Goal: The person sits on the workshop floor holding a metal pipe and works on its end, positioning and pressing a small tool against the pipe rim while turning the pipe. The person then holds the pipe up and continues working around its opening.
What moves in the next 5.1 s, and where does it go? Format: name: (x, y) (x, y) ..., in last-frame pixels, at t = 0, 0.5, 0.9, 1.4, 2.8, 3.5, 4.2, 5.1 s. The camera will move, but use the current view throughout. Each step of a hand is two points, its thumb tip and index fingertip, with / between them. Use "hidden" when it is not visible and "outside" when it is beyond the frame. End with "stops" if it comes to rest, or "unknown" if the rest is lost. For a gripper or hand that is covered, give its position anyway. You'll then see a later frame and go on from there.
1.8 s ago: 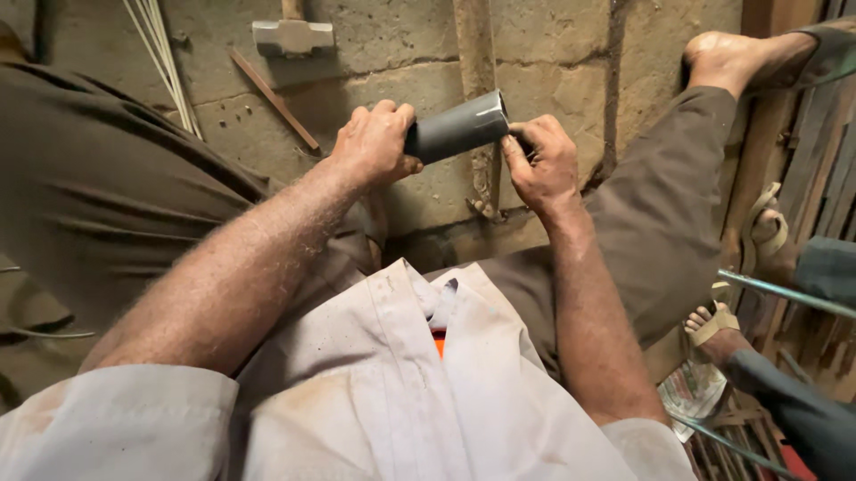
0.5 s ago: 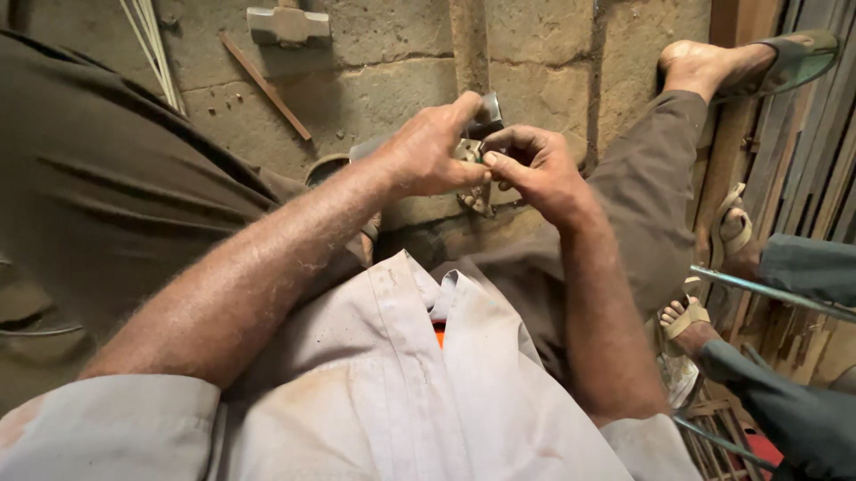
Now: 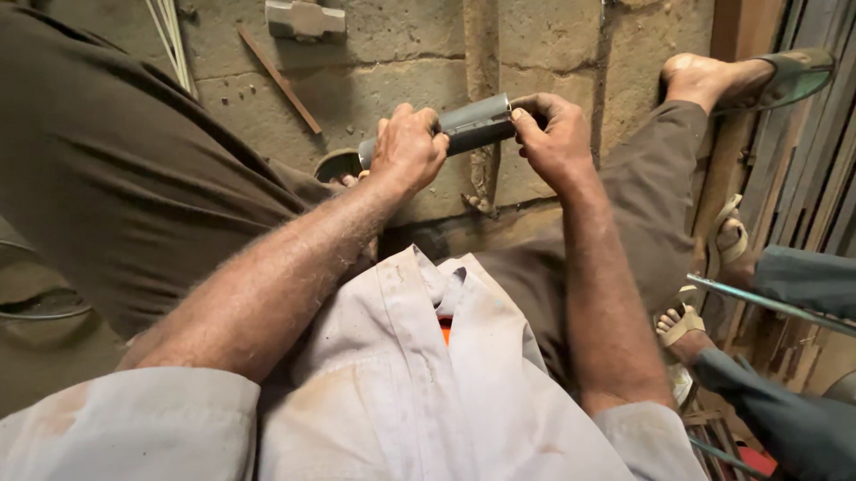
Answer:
small white chalk piece: hidden hidden hidden (488, 150) (480, 131) (481, 130) (486, 149) (482, 141)
right hand: (515, 111)/(511, 112) (515, 109)/(516, 104) (512, 146)/(511, 124) (489, 156)/(494, 145) (482, 134)/(490, 129) (482, 135)/(489, 132) (487, 154)/(495, 150) (486, 148)/(492, 147)

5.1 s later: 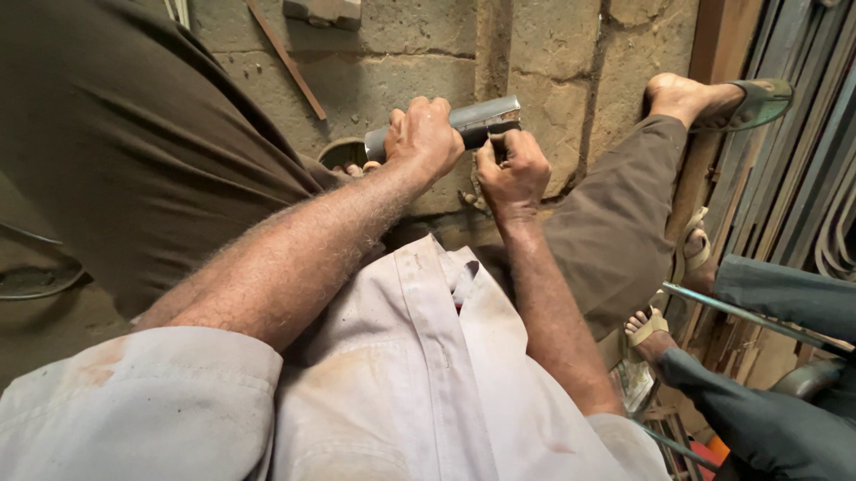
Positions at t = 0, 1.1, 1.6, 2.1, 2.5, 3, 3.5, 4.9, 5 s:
small white chalk piece: (488, 138) (469, 152) (502, 146) (497, 149) (494, 134) (490, 128) (492, 126) (510, 124) (511, 124)
right hand: (491, 145)/(498, 144) (468, 160)/(470, 159) (505, 150)/(507, 150) (499, 152)/(501, 146) (494, 139)/(501, 131) (490, 132)/(495, 129) (492, 130)/(498, 128) (511, 126)/(518, 125) (511, 129)/(517, 128)

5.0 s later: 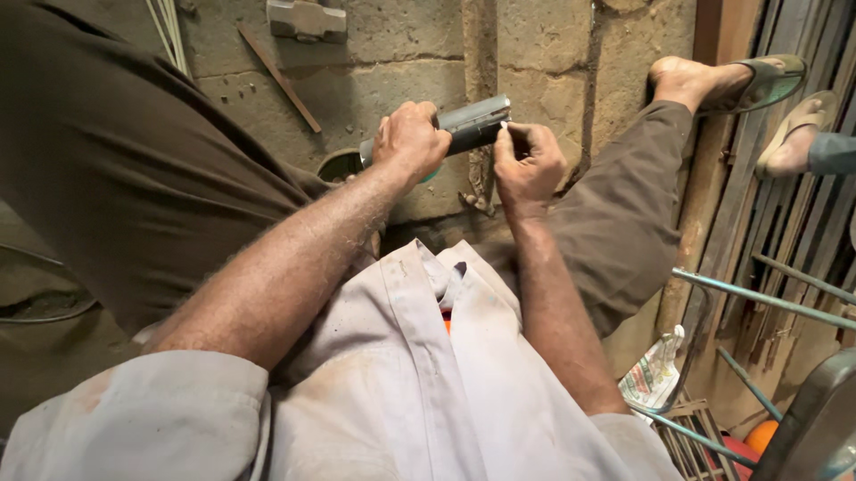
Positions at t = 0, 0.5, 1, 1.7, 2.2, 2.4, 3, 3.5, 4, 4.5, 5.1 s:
small white chalk piece: (504, 126) (483, 149) (477, 155) (477, 156) (484, 154) (484, 154) (481, 148) (482, 144) (482, 145) (480, 140) (480, 138)
right hand: (504, 131)/(511, 129) (485, 154)/(490, 148) (480, 158)/(486, 154) (479, 158)/(486, 154) (486, 158)/(492, 155) (486, 158)/(491, 155) (482, 150)/(487, 146) (483, 148)/(488, 143) (483, 149)/(489, 145) (482, 146)/(488, 141) (481, 144)/(486, 139)

